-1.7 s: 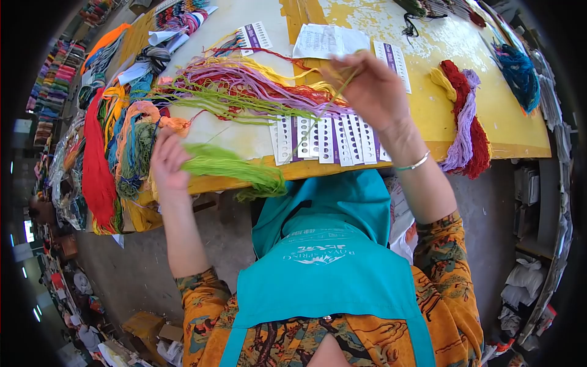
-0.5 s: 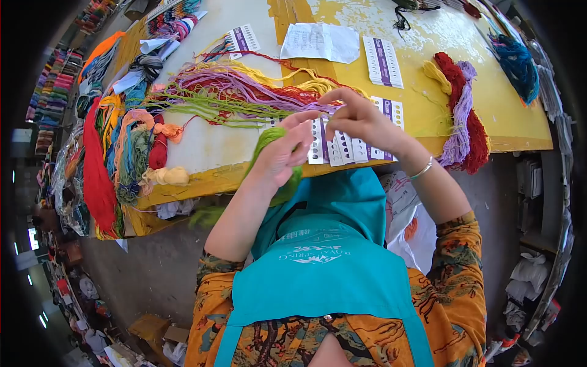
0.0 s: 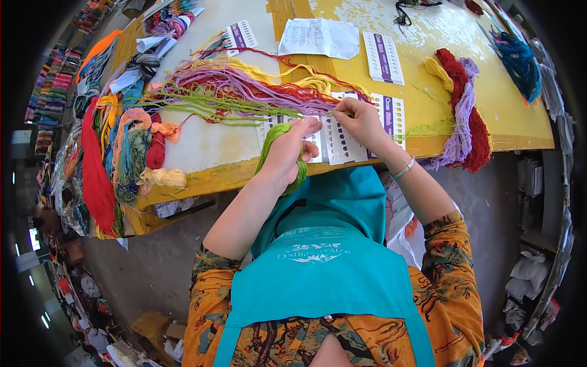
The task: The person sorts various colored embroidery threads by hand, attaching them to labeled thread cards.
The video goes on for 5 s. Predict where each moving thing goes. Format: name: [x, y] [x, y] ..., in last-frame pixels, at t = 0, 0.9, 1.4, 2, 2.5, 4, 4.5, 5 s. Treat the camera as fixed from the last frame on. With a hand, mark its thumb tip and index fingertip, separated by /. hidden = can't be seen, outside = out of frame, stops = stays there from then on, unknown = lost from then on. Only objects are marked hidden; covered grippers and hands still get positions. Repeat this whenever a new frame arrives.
lime green thread bundle: [273, 142] [279, 137] [287, 135] [288, 126] [292, 127] [256, 151] [257, 155] [261, 156]
green thread strand: [408, 134] [414, 133] [416, 132] [416, 131] [408, 129] [222, 110] hidden hidden
left hand: [309, 119]/[317, 122] [314, 119]/[319, 120] [327, 127]/[325, 116] [325, 119]/[328, 120] [323, 122]/[326, 125] [239, 96]/[277, 94] [240, 111]/[277, 110] [254, 112]/[286, 106]
right hand: [336, 113]/[336, 114] [337, 116]/[337, 116] [337, 115]/[337, 115] [334, 117]/[334, 117] [323, 116]/[333, 116] [268, 129]/[266, 126] [281, 125]/[279, 126] [267, 138]/[266, 136]

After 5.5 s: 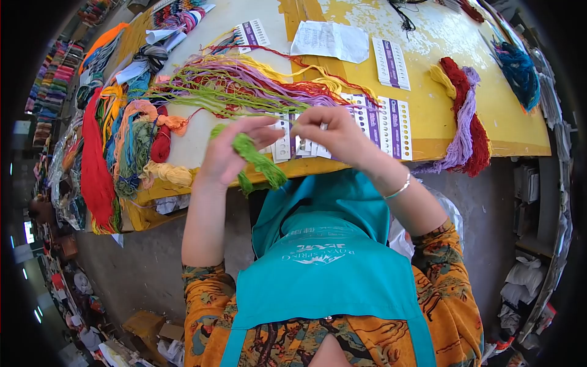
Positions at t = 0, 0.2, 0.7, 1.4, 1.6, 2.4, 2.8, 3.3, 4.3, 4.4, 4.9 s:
lime green thread bundle: [255, 158] [225, 180] [189, 216] [274, 150] [300, 125] [312, 128] [308, 122] [312, 115] [302, 115] stops
green thread strand: [286, 133] [318, 128] [492, 103] [435, 130] [431, 127] [430, 126] [429, 126] [430, 126] [430, 129] stops
left hand: [237, 115]/[266, 113] [149, 146]/[154, 157] [114, 232]/[117, 230] [328, 119]/[335, 118] [340, 114]/[340, 118] [350, 125]/[348, 116] [341, 122]/[341, 113] [343, 115]/[347, 120] [334, 117]/[331, 120] stops
right hand: [298, 128]/[296, 131] [383, 50]/[383, 65] [546, 90]/[545, 88] [357, 123]/[346, 102] [352, 124]/[345, 114] [357, 112]/[358, 114] [353, 114]/[354, 114] [352, 115]/[353, 114] [348, 123]/[348, 119] stops

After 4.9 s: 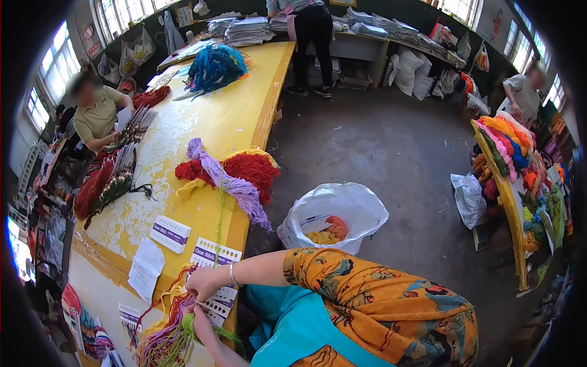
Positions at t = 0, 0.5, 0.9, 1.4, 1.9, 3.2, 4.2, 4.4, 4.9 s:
lime green thread bundle: [188, 324] [188, 324] [189, 325] [187, 328] [189, 318] [193, 362] [202, 361] [202, 362] outside
green thread strand: [221, 220] [220, 222] [220, 226] [208, 240] [205, 246] [161, 366] [161, 366] hidden hidden
green thread strand: hidden hidden hidden hidden hidden hidden [184, 348] [185, 348] [236, 299]
left hand: [195, 304]/[197, 307] [195, 304]/[197, 306] [195, 302]/[197, 301] [192, 310]/[194, 309] [198, 301]/[200, 297] [164, 357]/[164, 337] [186, 350]/[181, 341] [183, 352]/[180, 342] outside
right hand: [200, 300]/[199, 296] [200, 301]/[199, 295] [199, 303]/[197, 295] [197, 303]/[198, 294] [189, 302]/[192, 295] [188, 337]/[187, 336] [189, 343]/[191, 343] [188, 344]/[190, 344] [213, 226]/[222, 228]

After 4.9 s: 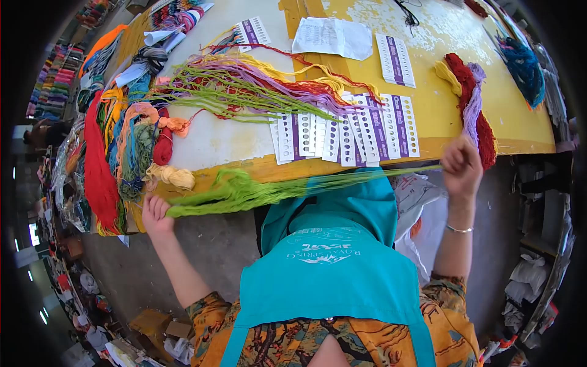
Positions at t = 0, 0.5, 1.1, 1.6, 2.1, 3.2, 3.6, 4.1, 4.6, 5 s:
lime green thread bundle: [229, 195] [221, 206] [311, 140] [330, 146] [337, 143] [315, 128] [329, 149] [284, 152] [214, 151] [293, 135]
green thread strand: [376, 174] [473, 201] [398, 178] [391, 173] [392, 173] [398, 168] [395, 161] [327, 110] [286, 107] hidden
white and purple thread card: [349, 140] [349, 140] [349, 140] [349, 140] [349, 140] [362, 142] [369, 143] [364, 144] [364, 142] [352, 144]
left hand: [146, 192]/[148, 196] [154, 187]/[158, 188] [357, 130]/[353, 134] [346, 116]/[350, 120] [352, 114]/[354, 116] [342, 114]/[344, 114] [359, 113]/[365, 122] [282, 85]/[273, 97] [200, 82]/[208, 84] [281, 79]/[314, 73]
right hand: [465, 141]/[466, 153] [511, 166]/[510, 160] [367, 145]/[359, 129] [363, 116]/[364, 115] [365, 114]/[365, 114] [360, 115]/[365, 115] [359, 104]/[363, 110] [362, 106]/[365, 111] [361, 112]/[364, 114] [324, 103]/[323, 101]

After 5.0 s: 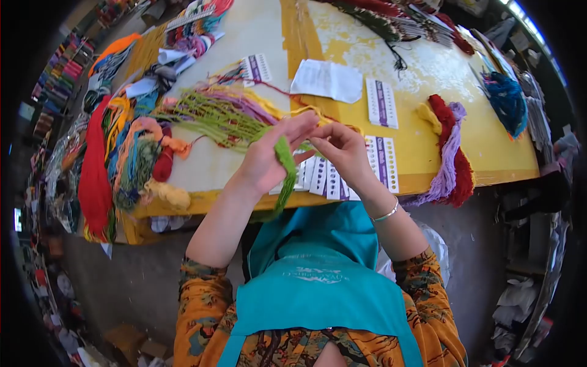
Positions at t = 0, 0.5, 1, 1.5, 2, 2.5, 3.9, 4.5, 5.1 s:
lime green thread bundle: [287, 167] [285, 179] [285, 179] [282, 181] [222, 209] [192, 239] [321, 170] [321, 157] [319, 162]
green thread strand: hidden [305, 156] [298, 144] [301, 155] [355, 198] [464, 245] [382, 204] [383, 203] [344, 157]
left hand: [282, 118]/[309, 115] [289, 132]/[315, 133] [287, 134]/[311, 131] [289, 136]/[310, 135] [144, 175]/[147, 177] [114, 212]/[117, 211] [343, 154]/[347, 156] [352, 156]/[354, 152] [344, 155]/[344, 158]
right hand: [316, 141]/[315, 139] [315, 142]/[314, 145] [301, 151]/[300, 150] [306, 148]/[308, 151] [449, 155]/[446, 164] [514, 208]/[512, 205] [358, 156]/[360, 156] stops

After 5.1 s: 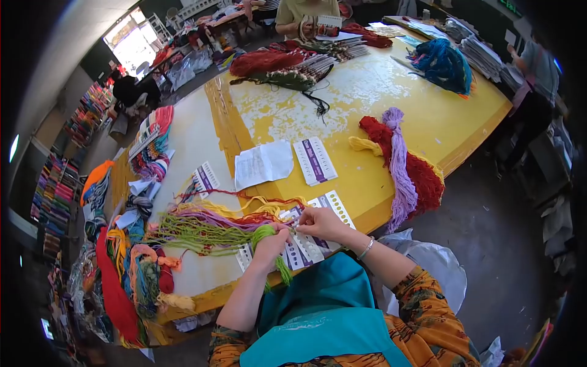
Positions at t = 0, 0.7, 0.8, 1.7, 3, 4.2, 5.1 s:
lime green thread bundle: [271, 246] [279, 238] [285, 264] [193, 283] [200, 278] stops
green thread strand: [293, 230] [295, 224] [291, 224] [248, 238] stops
white and purple thread card: [310, 246] [317, 239] stops
left hand: [289, 231]/[291, 232] [299, 226]/[300, 231] [283, 224]/[285, 230] [197, 244]/[204, 242] [209, 242]/[219, 242] stops

